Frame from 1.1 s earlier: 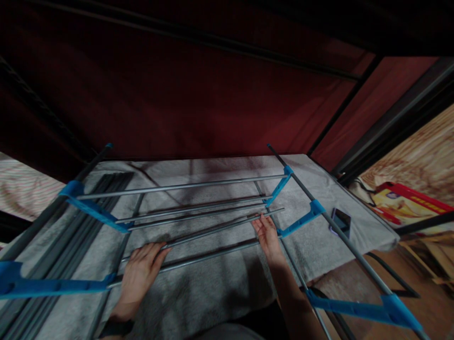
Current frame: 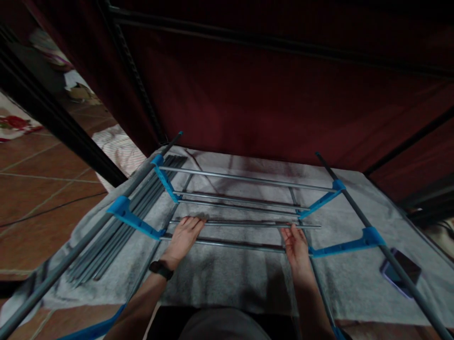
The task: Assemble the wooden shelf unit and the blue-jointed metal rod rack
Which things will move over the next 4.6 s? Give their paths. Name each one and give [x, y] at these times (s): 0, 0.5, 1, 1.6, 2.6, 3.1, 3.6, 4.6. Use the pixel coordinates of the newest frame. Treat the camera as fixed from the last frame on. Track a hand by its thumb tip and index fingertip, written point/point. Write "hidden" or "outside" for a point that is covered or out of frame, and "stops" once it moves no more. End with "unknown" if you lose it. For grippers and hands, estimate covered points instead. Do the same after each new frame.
gray metal rod: [243, 224] [243, 222] [243, 220] [244, 222] [234, 220] [233, 216] [233, 211] [231, 201]
left hand: [200, 228]/[206, 224] [201, 223]/[213, 214] [203, 221]/[217, 214] [205, 221]/[218, 214] [205, 226]/[209, 220] [203, 224]/[206, 216] [203, 221]/[205, 214] [203, 209]/[206, 199]
right hand: [294, 227]/[295, 230] [294, 227]/[296, 230] [295, 228]/[295, 228] [296, 227]/[296, 229] [296, 223]/[298, 228] [298, 214]/[298, 218] [295, 202]/[296, 208] [298, 200]/[300, 205]

